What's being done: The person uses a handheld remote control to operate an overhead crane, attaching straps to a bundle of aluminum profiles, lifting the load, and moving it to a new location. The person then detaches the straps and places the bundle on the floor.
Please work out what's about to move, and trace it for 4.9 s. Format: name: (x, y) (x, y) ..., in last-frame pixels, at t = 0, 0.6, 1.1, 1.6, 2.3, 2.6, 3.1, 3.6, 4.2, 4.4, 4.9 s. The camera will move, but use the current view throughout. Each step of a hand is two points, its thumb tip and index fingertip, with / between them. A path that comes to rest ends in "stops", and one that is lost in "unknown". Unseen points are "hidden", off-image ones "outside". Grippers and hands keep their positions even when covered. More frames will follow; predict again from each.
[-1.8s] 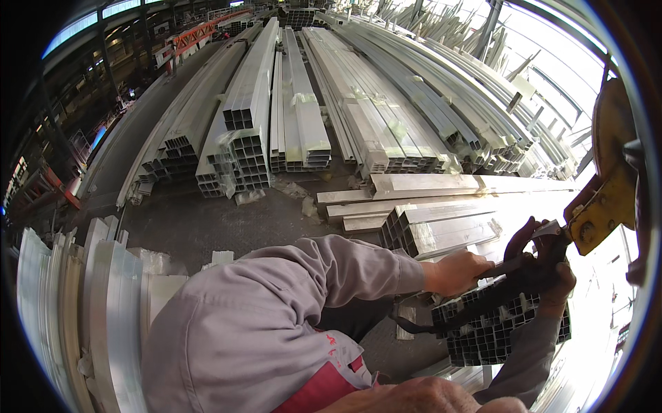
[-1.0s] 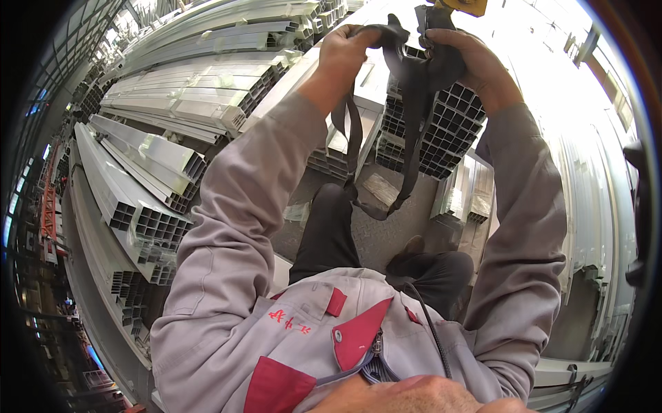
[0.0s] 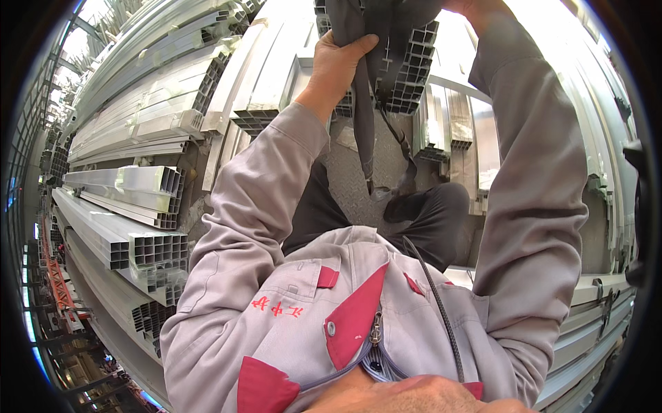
dark gray lifting strap: (364, 67) (340, 39) (350, 48) (358, 44) (311, 89) (323, 152) (326, 172) (345, 186) (359, 197) (363, 198) (355, 194)
crane hook with yellow block: (410, 12) outside outside outside outside outside outside outside stops
orange crane remote control: hidden hidden hidden hidden hidden hidden hidden hidden (480, 303) (481, 302) (487, 256)
left hand: (376, 41)/(368, 34) (342, 19)/(336, 9) (357, 27)/(353, 24) (367, 20)/(360, 12) (313, 60)/(308, 58) (335, 150)/(331, 144) (338, 179)/(337, 176) (351, 199)/(354, 196) (356, 204)/(361, 202) (358, 205)/(365, 208) (361, 194)/(364, 201)
right hand: outside outside outside outside outside outside outside (440, 78)/(441, 67) (468, 316)/(480, 324) (472, 298)/(483, 314) (486, 247)/(495, 244)

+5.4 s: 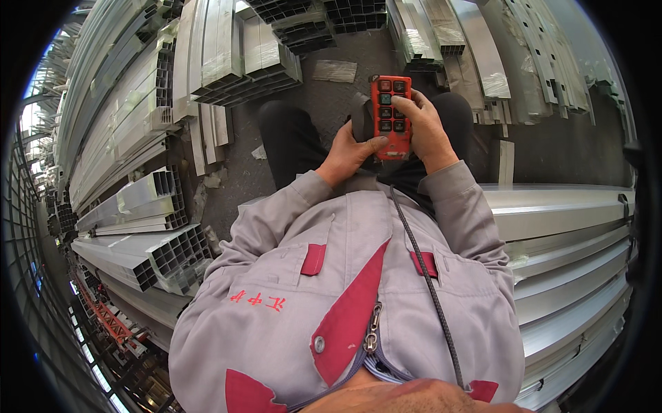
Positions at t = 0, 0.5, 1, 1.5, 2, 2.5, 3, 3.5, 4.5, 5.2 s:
dark gray lifting strap: (362, 119) (365, 127) (364, 128) (355, 127) (359, 127) (355, 134) (342, 133) (283, 122) (304, 145) (312, 122)
orange crane remote control: (392, 117) (392, 126) (392, 131) (395, 132) (400, 127) (395, 120) (398, 120) (434, 80) (420, 98) (413, 101)
left hand: (388, 139)/(381, 124) (387, 149)/(383, 130) (386, 152)/(383, 136) (372, 137)/(370, 133) (377, 144)/(376, 142) (376, 147)/(375, 136) (366, 145)/(368, 140) (295, 125)/(291, 121) (303, 146)/(275, 130) (311, 125)/(284, 101)
right hand: (394, 97)/(394, 90) (404, 95)/(397, 94) (404, 102)/(397, 100) (411, 103)/(402, 103) (418, 101)/(413, 102) (410, 98)/(404, 93) (401, 122)/(398, 98) (455, 83)/(440, 58) (419, 90)/(417, 83) (408, 94)/(411, 85)

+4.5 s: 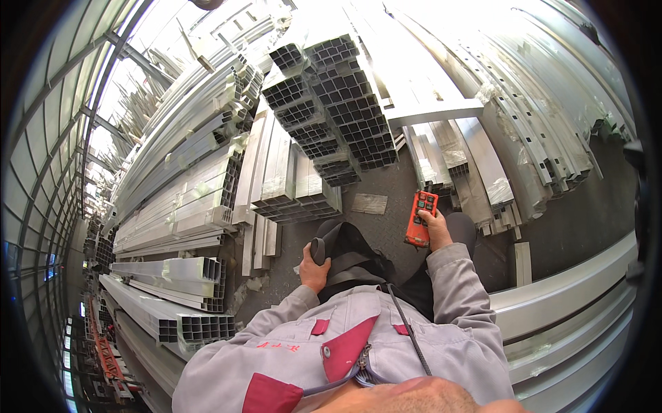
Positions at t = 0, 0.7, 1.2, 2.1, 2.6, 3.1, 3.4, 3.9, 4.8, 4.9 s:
dark gray lifting strap: (331, 258) (339, 241) (345, 239) (344, 231) (338, 235) (338, 237) (341, 234) (285, 239) (203, 204) (204, 218)
orange crane remote control: (421, 218) (418, 222) (416, 225) (419, 219) (458, 215) (454, 210) (448, 215) (484, 198) (526, 221) (529, 216)
left hand: (330, 259)/(310, 244) (339, 244)/(319, 222) (342, 242)/(321, 226) (342, 235)/(326, 224) (342, 236)/(334, 229) (341, 246)/(337, 241) (345, 242)/(339, 243) (283, 240)/(284, 244) (166, 195)/(174, 202) (164, 215)/(171, 222)
right hand: (419, 211)/(420, 206) (413, 216)/(418, 208) (412, 219)/(417, 211) (419, 214)/(417, 207) (461, 209)/(455, 207) (455, 202)/(450, 208) (445, 205)/(443, 208) (483, 187)/(480, 191) (527, 214)/(523, 216) (528, 208)/(525, 211)

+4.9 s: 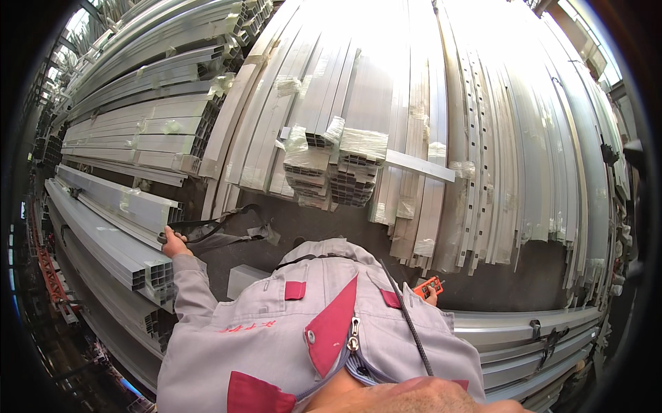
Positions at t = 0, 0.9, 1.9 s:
dark gray lifting strap: (203, 230) (145, 236) (136, 250)
orange crane remote control: (427, 290) (437, 227) (387, 85)
left hand: (165, 225)/(172, 230) (120, 231)/(128, 240) (106, 254)/(114, 261)
right hand: (429, 286)/(427, 286) (443, 221)/(439, 217) (383, 75)/(389, 75)

